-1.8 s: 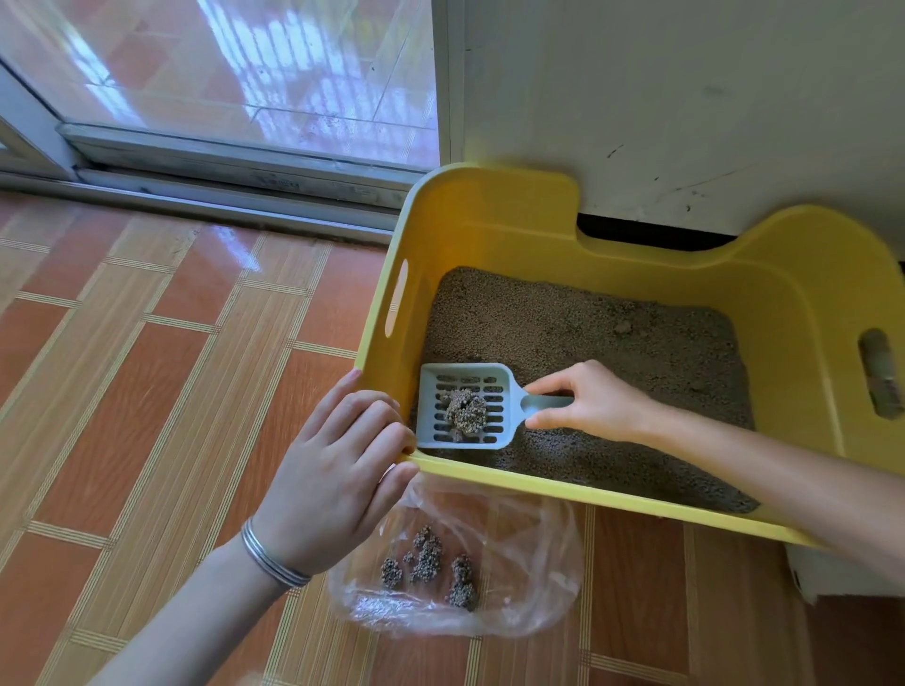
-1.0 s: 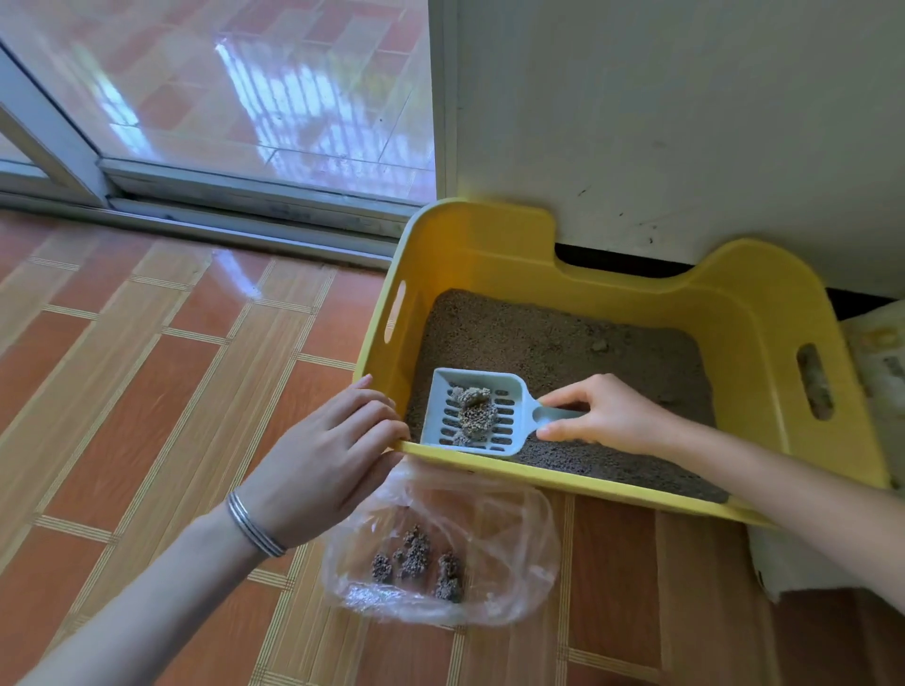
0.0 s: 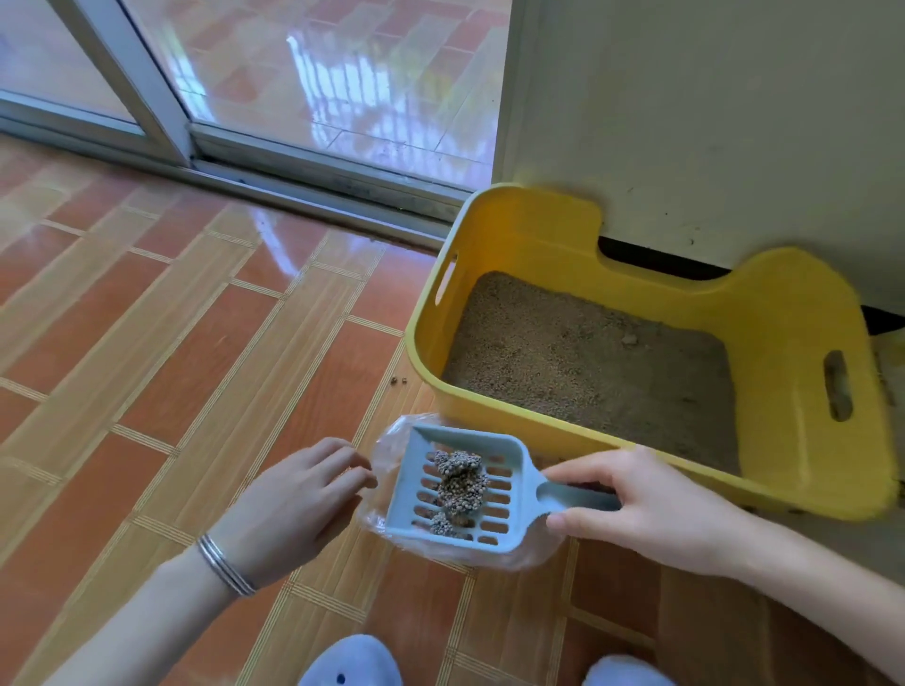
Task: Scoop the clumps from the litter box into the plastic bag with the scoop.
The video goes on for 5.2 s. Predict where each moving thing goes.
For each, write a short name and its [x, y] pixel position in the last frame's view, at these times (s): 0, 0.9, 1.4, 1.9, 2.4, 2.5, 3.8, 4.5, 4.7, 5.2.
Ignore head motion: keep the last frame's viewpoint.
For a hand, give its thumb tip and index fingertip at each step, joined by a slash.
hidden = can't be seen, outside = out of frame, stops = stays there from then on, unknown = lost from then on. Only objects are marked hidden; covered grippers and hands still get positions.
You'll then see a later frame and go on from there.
light blue slotted litter scoop: [495, 491] [485, 466] [503, 458] [603, 346] [603, 401] [590, 398] [538, 332] [545, 345] [550, 346] [572, 342]
yellow plastic litter box: [622, 361] [622, 361] [622, 361] [627, 352] [621, 350] [617, 346] [611, 343] [621, 345] [622, 345] [631, 343]
left hand: [365, 482]/[368, 494] [371, 554]/[386, 539] [373, 492]/[376, 495] [457, 402]/[461, 381] [492, 397]/[461, 395] [492, 398]/[461, 395] [491, 401]/[465, 400] [487, 408]/[467, 402] [486, 407]/[466, 403] [445, 386]/[441, 385]
right hand: [540, 518]/[517, 494] [594, 541]/[537, 472] [568, 508]/[545, 447] [637, 369]/[636, 347] [626, 409]/[622, 399] [613, 405]/[611, 396] [562, 354]/[557, 335] [577, 365]/[568, 342] [581, 367]/[574, 345] [608, 376]/[603, 346]

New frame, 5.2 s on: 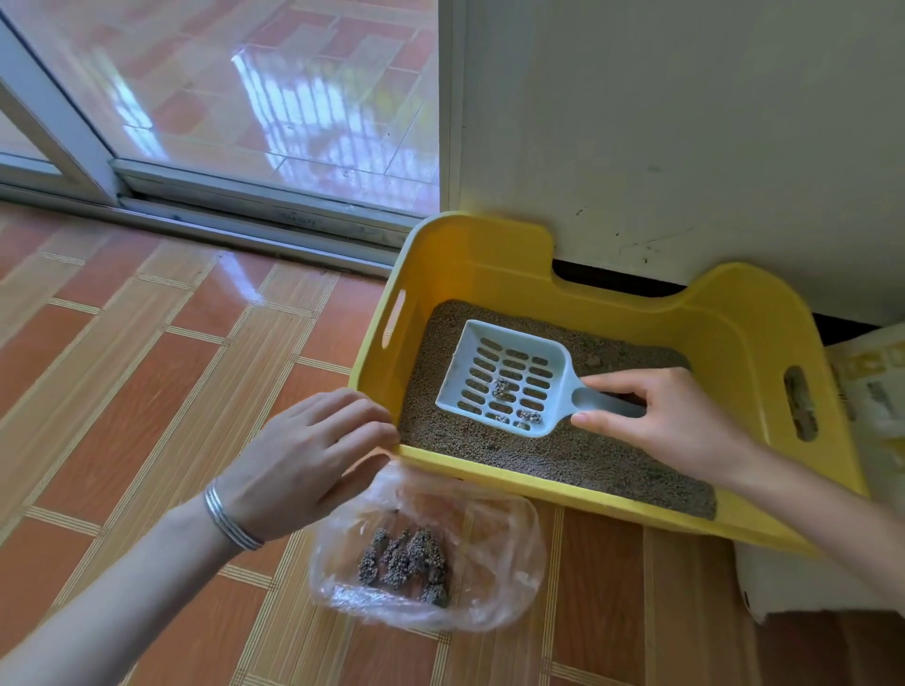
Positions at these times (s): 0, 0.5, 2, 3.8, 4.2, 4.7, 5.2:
light blue slotted litter scoop: [529, 383] [477, 510] [465, 505] [492, 340] [500, 347] [510, 364] [525, 372]
yellow plastic litter box: [587, 388] [579, 407] [579, 407] hidden [573, 383] [578, 388] [583, 391]
left hand: [391, 449]/[391, 443] [330, 596]/[332, 591] [326, 588]/[343, 568] unknown
right hand: [569, 419]/[561, 385] [534, 552]/[509, 496] [530, 574]/[505, 514] [505, 351]/[505, 334] [527, 365]/[523, 343] [544, 384]/[531, 365] [564, 394]/[550, 372]

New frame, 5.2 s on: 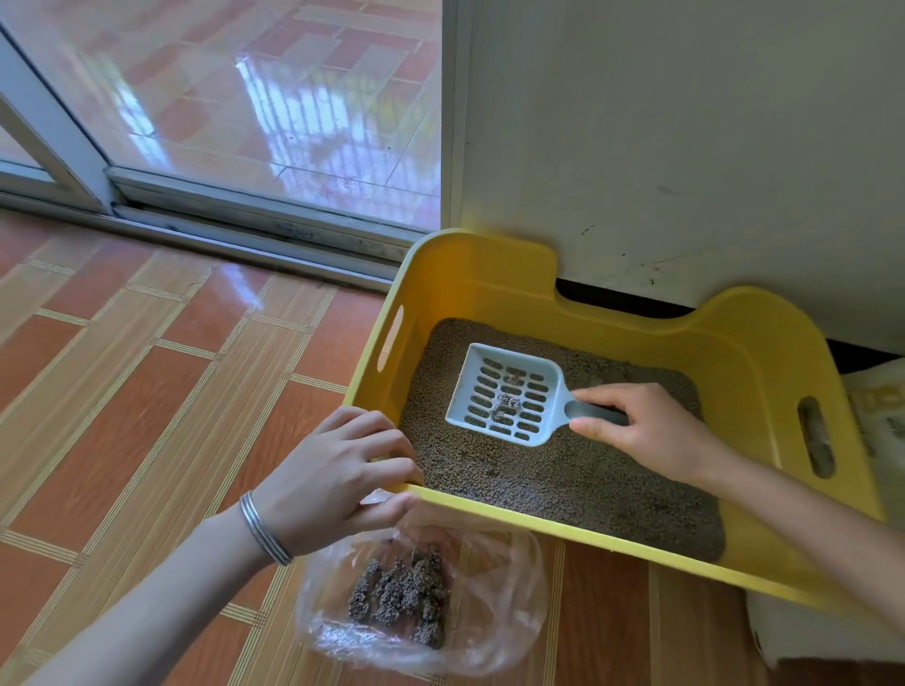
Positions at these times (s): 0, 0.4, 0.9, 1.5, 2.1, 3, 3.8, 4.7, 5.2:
light blue slotted litter scoop: [527, 399] [511, 439] [450, 586] [445, 554] [533, 455] [486, 462] [505, 427] [559, 417] [491, 382]
left hand: [422, 485]/[409, 490] [358, 498]/[365, 478] outside/[316, 658] outside/[347, 665] [331, 567]/[343, 531] [413, 480]/[399, 489] [414, 482]/[403, 487] [455, 484]/[433, 493] [456, 511]/[432, 501]
right hand: [567, 423]/[553, 399] [569, 466]/[544, 432] [505, 612]/[481, 550] [586, 633]/[515, 556] [589, 518]/[582, 457] [498, 476]/[501, 472] [537, 452]/[529, 427] [578, 432]/[579, 424] [488, 389]/[492, 376]

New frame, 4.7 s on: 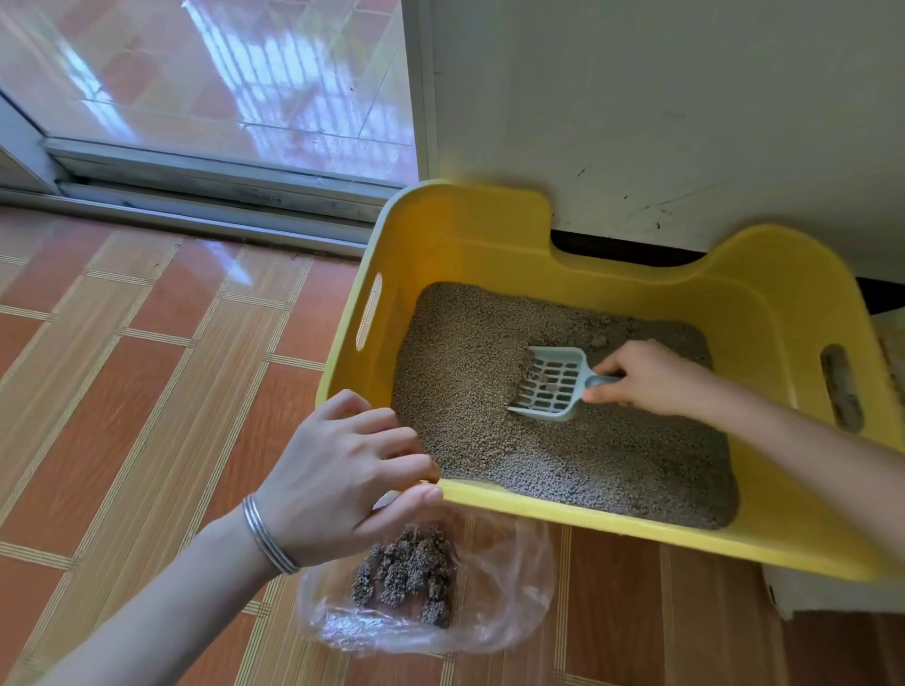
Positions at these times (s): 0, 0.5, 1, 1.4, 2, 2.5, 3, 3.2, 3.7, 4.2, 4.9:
light blue slotted litter scoop: [560, 382] [485, 349] [495, 349] [519, 322] [607, 379] [501, 330] [494, 329] [517, 340] [540, 328] [552, 336] [543, 368]
left hand: [447, 473]/[427, 479] [451, 500]/[426, 488] [453, 493]/[428, 482] [454, 487]/[427, 481] [480, 496]/[444, 489] [476, 509]/[438, 500] [479, 502]/[435, 495] stops
right hand: [581, 396]/[582, 387] [482, 357]/[487, 342] [525, 372]/[519, 346] [554, 352]/[544, 323] [631, 394]/[634, 385] [498, 340]/[508, 326] [517, 350]/[521, 326] [544, 365]/[544, 336] [575, 364]/[570, 331] [595, 374]/[585, 332] [589, 400]/[572, 364]

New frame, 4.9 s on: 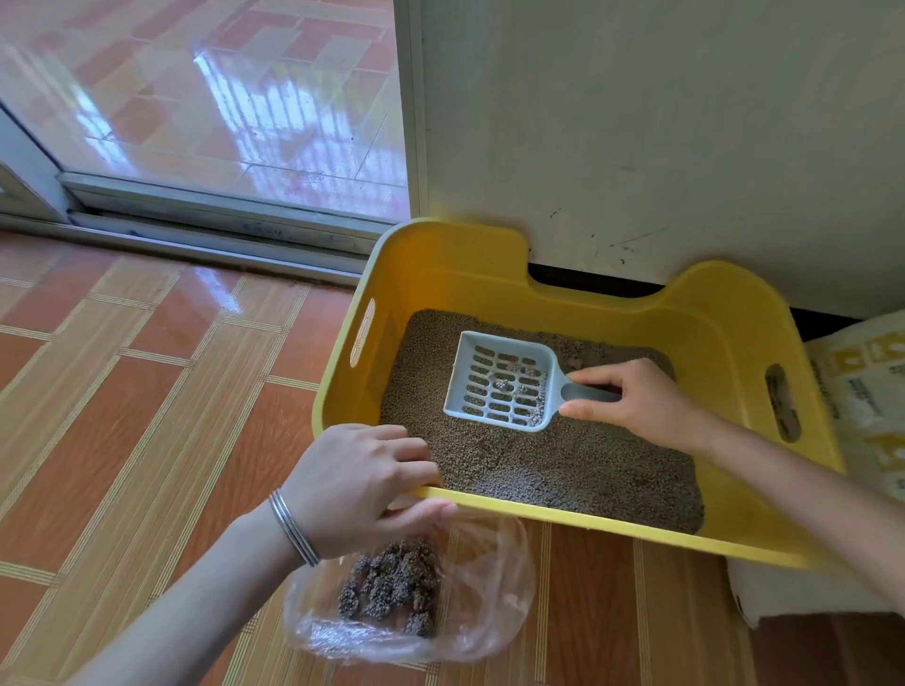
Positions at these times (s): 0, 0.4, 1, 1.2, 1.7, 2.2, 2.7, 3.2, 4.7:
light blue slotted litter scoop: [520, 383] [520, 392] [447, 548] [423, 640] [431, 563] [433, 552] [477, 574] [639, 422] [594, 385]
left hand: [460, 497]/[424, 495] [456, 496]/[425, 496] [275, 582]/[313, 545] [276, 658]/[304, 632] outside/[326, 662] outside/[331, 665] [295, 614]/[320, 596] [470, 513]/[478, 490] [531, 496]/[467, 497]
right hand: [560, 410]/[547, 381] [562, 419]/[547, 386] [515, 577]/[480, 517] [481, 674]/[454, 618] [506, 597]/[464, 543] [581, 644]/[502, 560] [553, 625]/[511, 556] [679, 457]/[683, 455] [614, 395]/[610, 390]

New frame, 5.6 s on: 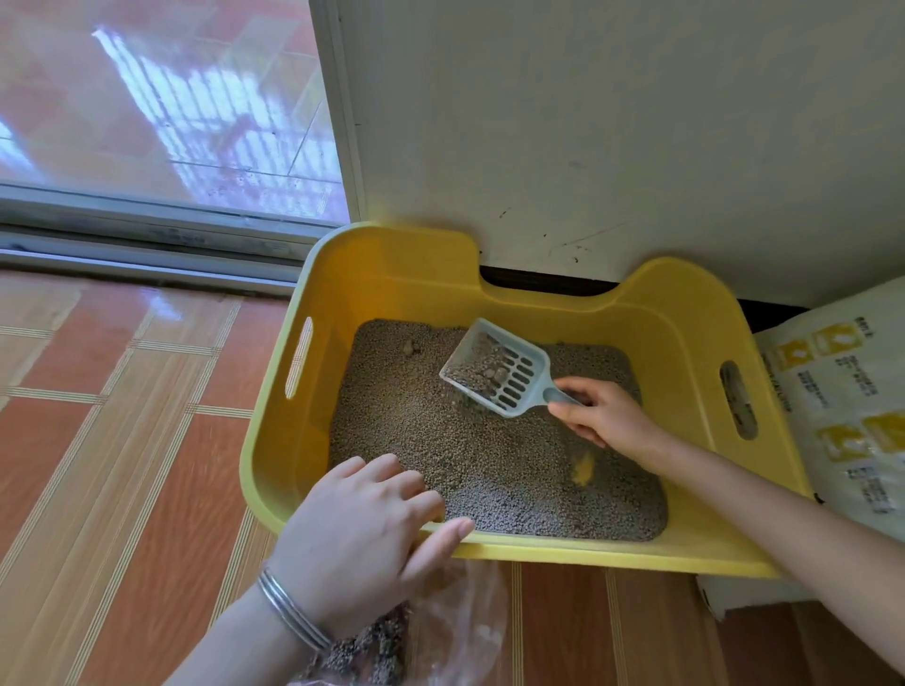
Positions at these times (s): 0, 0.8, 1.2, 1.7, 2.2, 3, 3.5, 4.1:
light blue slotted litter scoop: [509, 373] [578, 403] [523, 376] [514, 372] [510, 369] [425, 353] [426, 359] [442, 393]
left hand: [473, 513]/[418, 530] [448, 548]/[399, 535] [451, 550]/[406, 540] [450, 547]/[400, 544] [453, 552]/[403, 545] [449, 549]/[399, 543] stops
right hand: [546, 406]/[537, 383] [600, 422]/[599, 421] [543, 392]/[541, 376] [551, 397]/[541, 375] [541, 388]/[535, 372] [441, 359]/[440, 349] [458, 373]/[456, 352] [477, 403]/[470, 397]

